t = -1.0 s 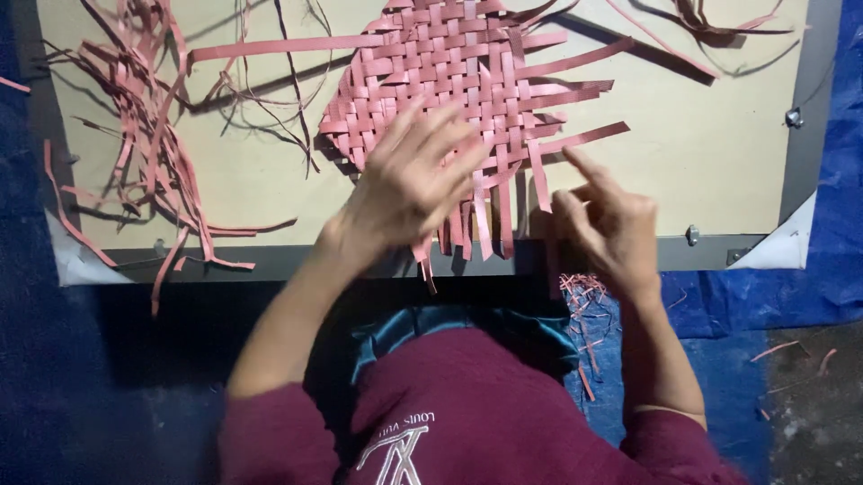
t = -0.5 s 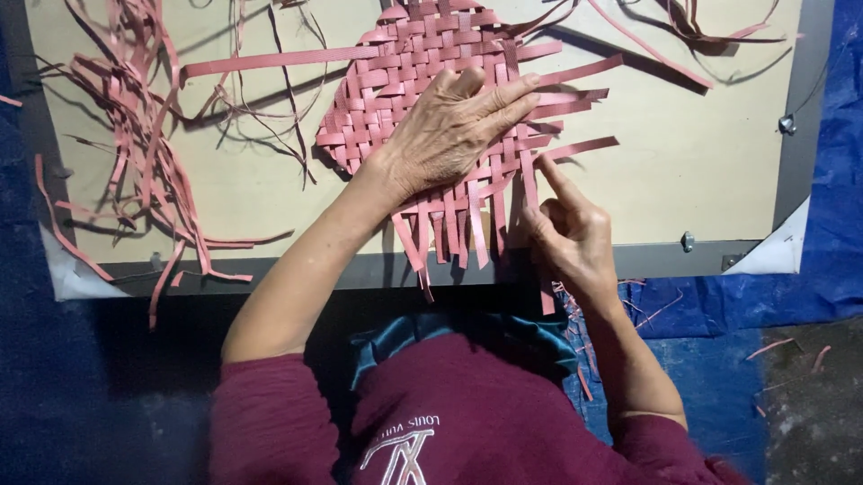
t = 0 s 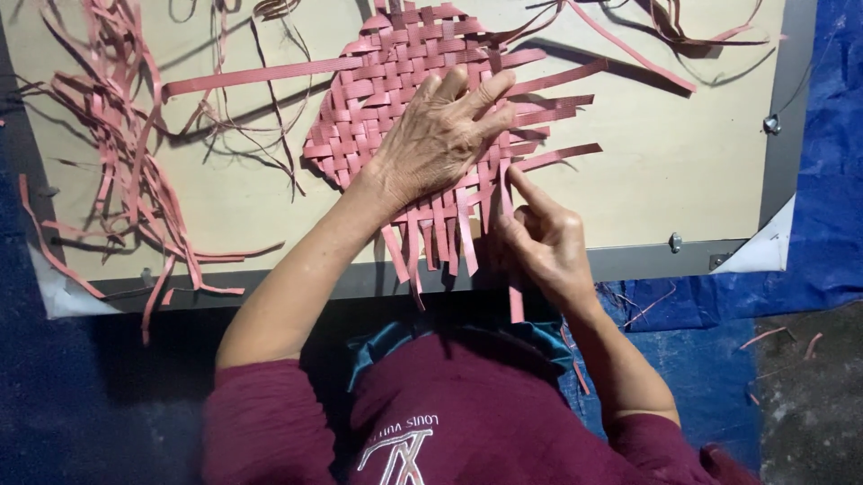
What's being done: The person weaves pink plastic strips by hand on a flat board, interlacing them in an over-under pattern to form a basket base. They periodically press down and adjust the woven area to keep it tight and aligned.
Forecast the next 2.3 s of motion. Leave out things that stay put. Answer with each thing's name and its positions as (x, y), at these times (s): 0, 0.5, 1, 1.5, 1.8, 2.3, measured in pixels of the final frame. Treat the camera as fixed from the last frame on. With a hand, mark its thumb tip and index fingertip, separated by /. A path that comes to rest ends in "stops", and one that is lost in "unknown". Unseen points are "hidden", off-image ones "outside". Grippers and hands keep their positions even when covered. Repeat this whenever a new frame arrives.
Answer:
pink woven basket base: (411, 119) (411, 119) (411, 119) (411, 119) (423, 143) (428, 142)
long pink plastic strip: (506, 178) (499, 179) (513, 209) (518, 202) (518, 201) (525, 200)
left hand: (496, 129)/(509, 108) (492, 130)/(503, 108) (499, 161)/(513, 144) (484, 143)/(491, 144) (363, 31)/(359, 47) (378, 47)/(375, 59)
right hand: (501, 217)/(511, 166) (499, 220)/(500, 168) (524, 258)/(518, 203) (473, 29)/(467, 17) (469, 24)/(473, 32) (477, 33)/(478, 39)

